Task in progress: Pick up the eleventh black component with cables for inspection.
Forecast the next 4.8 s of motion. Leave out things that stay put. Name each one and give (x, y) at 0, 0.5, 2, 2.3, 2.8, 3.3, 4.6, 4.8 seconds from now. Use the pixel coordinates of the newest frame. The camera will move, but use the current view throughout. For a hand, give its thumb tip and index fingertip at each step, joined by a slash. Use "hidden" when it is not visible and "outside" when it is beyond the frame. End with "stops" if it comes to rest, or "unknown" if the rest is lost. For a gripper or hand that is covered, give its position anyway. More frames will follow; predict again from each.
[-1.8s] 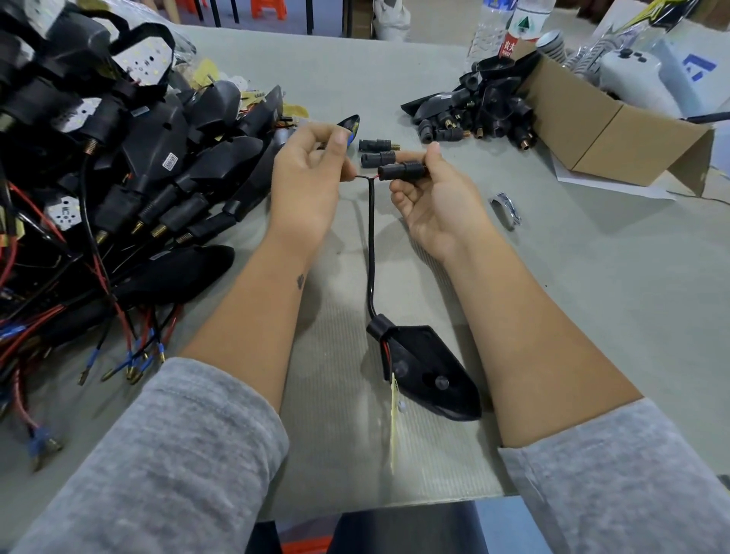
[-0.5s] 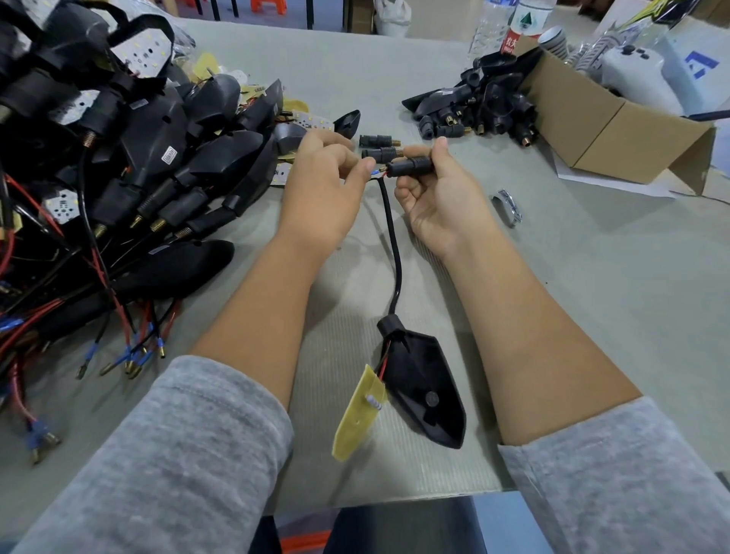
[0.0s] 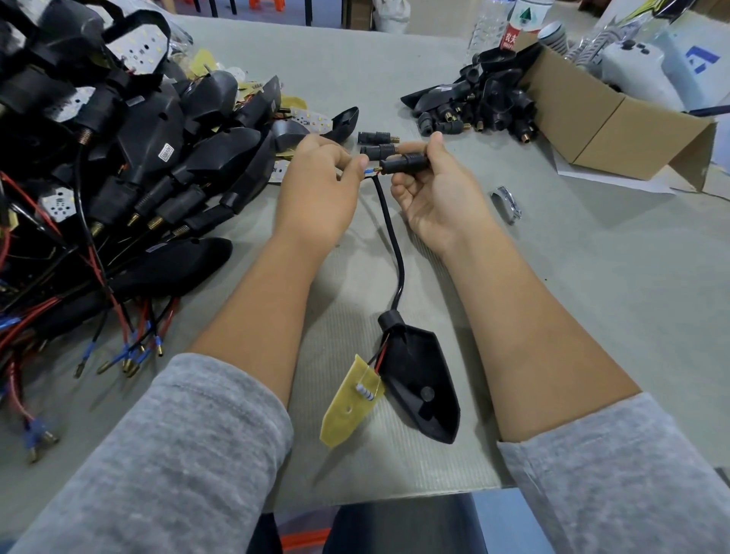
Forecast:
black turn-signal housing with cable and LED board: (414, 375) (418, 378) (412, 374) (414, 371) (408, 373) (401, 363) (400, 372) (399, 372)
black rubber stem with brass thread: (405, 163) (387, 161) (392, 153) (392, 152) stops
left hand: (357, 151)/(356, 172) (338, 142)/(334, 185) (372, 155)/(376, 155) (364, 155)/(366, 151) (375, 161)/(376, 158) (373, 158)/(371, 151) (379, 164)/(383, 166) (374, 159)/(377, 159)
right hand: (431, 139)/(398, 151) (415, 131)/(382, 149) (396, 144)/(398, 147) (400, 139)/(401, 144) (393, 141)/(398, 148) (398, 137)/(410, 146) (395, 132)/(407, 149) (400, 134)/(407, 142)

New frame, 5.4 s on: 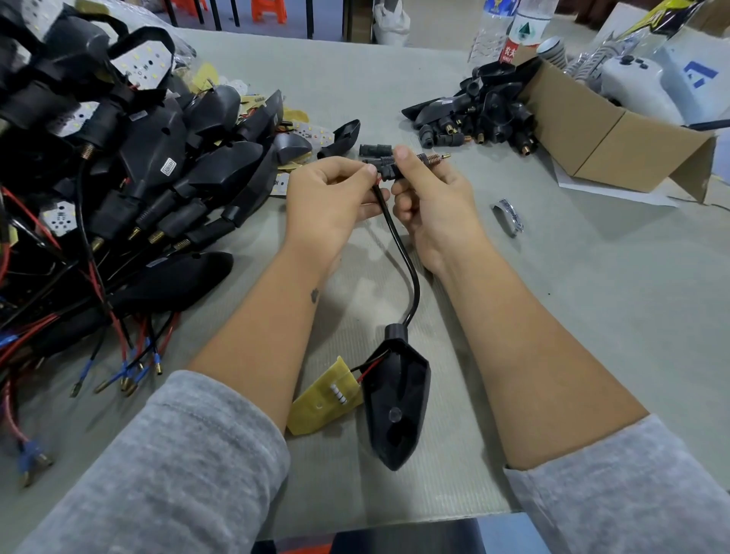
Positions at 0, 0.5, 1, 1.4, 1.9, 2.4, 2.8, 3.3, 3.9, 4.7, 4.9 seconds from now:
left hand: (371, 174)/(377, 179) (370, 177)/(375, 185) (365, 171)/(365, 172) (378, 175)/(384, 176) (378, 183)/(373, 179) (382, 188)/(386, 187) (393, 182)/(379, 176) (383, 182)/(385, 183) (375, 173)/(386, 181) (376, 178)/(382, 178) (371, 181)/(377, 185)
right hand: (396, 150)/(404, 168) (387, 158)/(397, 169) (386, 157)/(384, 166) (392, 151)/(402, 168) (397, 151)/(403, 170) (397, 153)/(406, 169) (406, 151)/(403, 166) (402, 151)/(399, 169) (404, 145)/(413, 168) (398, 150)/(407, 175) (394, 153)/(405, 172)

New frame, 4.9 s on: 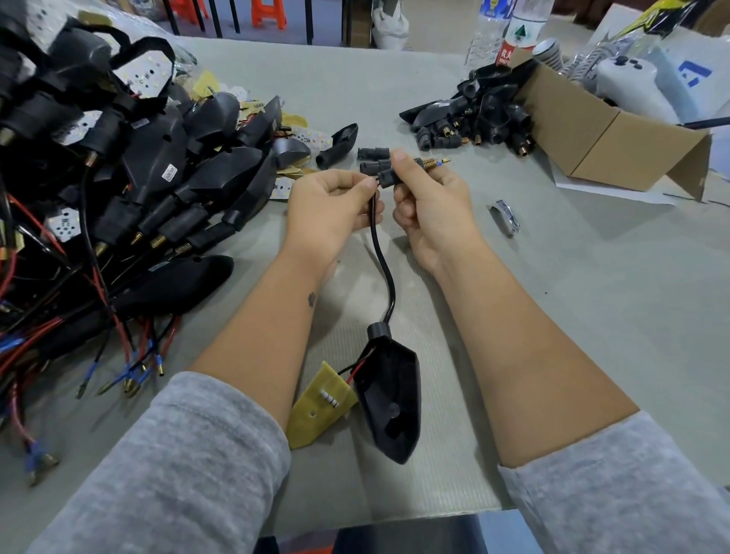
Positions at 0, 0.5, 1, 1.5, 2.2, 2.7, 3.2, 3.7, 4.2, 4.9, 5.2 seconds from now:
black turn-signal housing with cable and LED board: (388, 390) (386, 392) (382, 364) (386, 364) (374, 349) (373, 343) (377, 342) (373, 296) (379, 297) (427, 285) (407, 250)
black rubber stem with brass thread: (397, 174) (398, 174) (395, 166) (402, 169) (416, 167) (410, 175) (408, 163) (419, 167) (380, 200) (377, 212) (413, 174)
left hand: (368, 184)/(373, 188) (371, 184)/(379, 188) (370, 181)/(370, 175) (380, 178)/(382, 172) (388, 177)/(381, 183) (380, 184)/(387, 182) (389, 188)/(395, 197) (387, 202)/(388, 164) (348, 154)/(379, 156) (267, 132)/(294, 137) (333, 144)/(349, 152)
right hand: (390, 156)/(401, 174) (388, 158)/(403, 177) (400, 155)/(400, 171) (408, 148)/(404, 171) (425, 136)/(413, 173) (409, 144)/(412, 176) (395, 151)/(407, 182) (407, 150)/(407, 171) (355, 201)/(361, 213) (351, 218)/(382, 237) (396, 149)/(400, 183)

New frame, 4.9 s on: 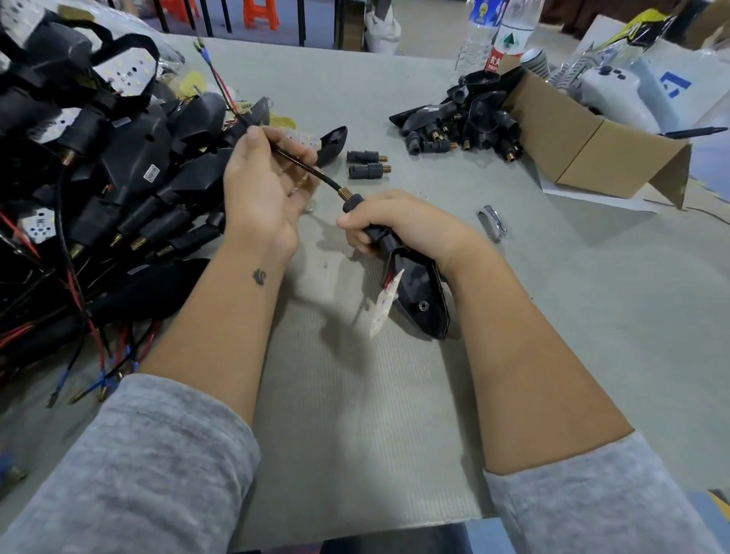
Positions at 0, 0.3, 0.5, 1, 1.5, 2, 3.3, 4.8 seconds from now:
black turn-signal housing with cable and LED board: (415, 290) (395, 255) (394, 231) (377, 201) (364, 196) (356, 188) (308, 163) (305, 162)
black rubber stem with brass thread: (365, 217) (401, 179) (436, 169) (444, 169) (431, 172) (437, 173) (389, 167) (382, 166)
left hand: (254, 134)/(281, 140) (321, 147)/(337, 156) (364, 177)/(374, 194) (352, 175)/(345, 159) (340, 180)/(335, 164) (340, 177)/(346, 188) (289, 154)/(289, 150) (287, 154)/(286, 147)
right hand: (338, 223)/(369, 242) (385, 154)/(388, 187) (432, 142)/(422, 179) (436, 147)/(421, 164) (417, 158)/(412, 156) (431, 156)/(414, 158) (425, 164)/(409, 171) (418, 162)/(413, 172)

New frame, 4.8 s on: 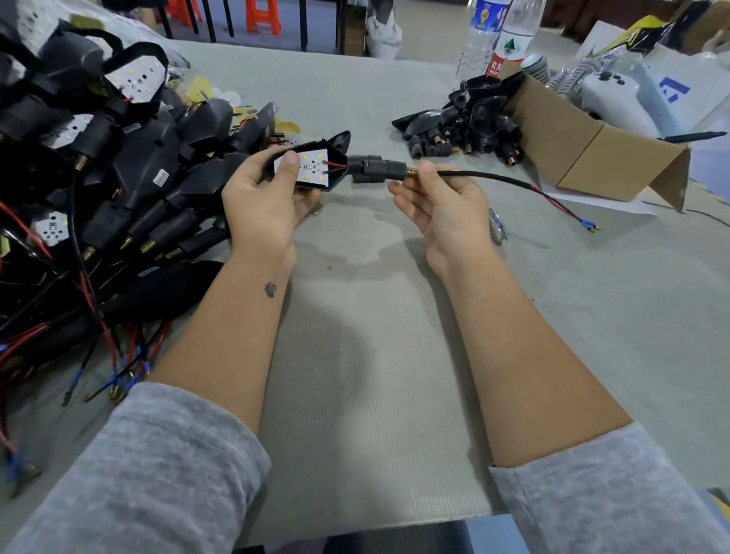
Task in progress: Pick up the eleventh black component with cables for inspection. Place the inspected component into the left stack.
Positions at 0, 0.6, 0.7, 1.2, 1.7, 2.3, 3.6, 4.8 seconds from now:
LED board with red and black cable: hidden hidden hidden hidden hidden hidden (305, 186) (353, 158)
left hand: (293, 159)/(292, 151) (292, 160)/(291, 152) (292, 160)/(291, 152) (298, 159)/(296, 153) (300, 156)/(294, 151) (289, 152)/(316, 159) (254, 146)/(244, 125) (235, 142)/(213, 117)
right hand: (420, 166)/(416, 176) (423, 169)/(415, 180) (421, 166)/(417, 181) (436, 164)/(423, 175) (446, 166)/(430, 169) (448, 159)/(430, 156) (319, 195)/(318, 178) (467, 165)/(462, 168)

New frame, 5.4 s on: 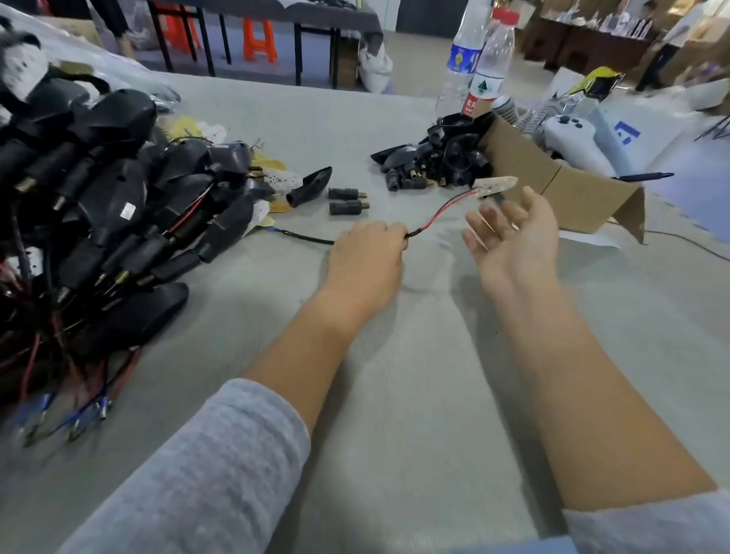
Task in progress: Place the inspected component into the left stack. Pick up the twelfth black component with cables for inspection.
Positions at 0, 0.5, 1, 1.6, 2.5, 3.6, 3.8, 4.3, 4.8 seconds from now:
empty black turn-signal housing: (310, 186) (292, 193) (327, 164) (282, 170) (327, 178) (354, 205) (351, 219) (350, 220) (371, 223)
LED board with red and black cable: (388, 238) (340, 259) (345, 258) (376, 256) (417, 234) (414, 243) (404, 240) (371, 219) (346, 204)
left hand: (396, 237)/(394, 238) (342, 226)/(362, 226) (289, 176)/(302, 182) (270, 186)/(267, 170) (309, 209)/(303, 171) (320, 184)/(339, 183) (313, 179)/(336, 184) (274, 163)/(299, 165) (255, 161)/(279, 160)
right hand: (512, 193)/(495, 202) (304, 191)/(306, 201) (342, 188)/(337, 200) (308, 249)/(310, 243) (379, 204)/(368, 200) (362, 215)/(356, 212) (360, 212)/(358, 214) (363, 211)/(362, 214) (396, 216)/(394, 230)

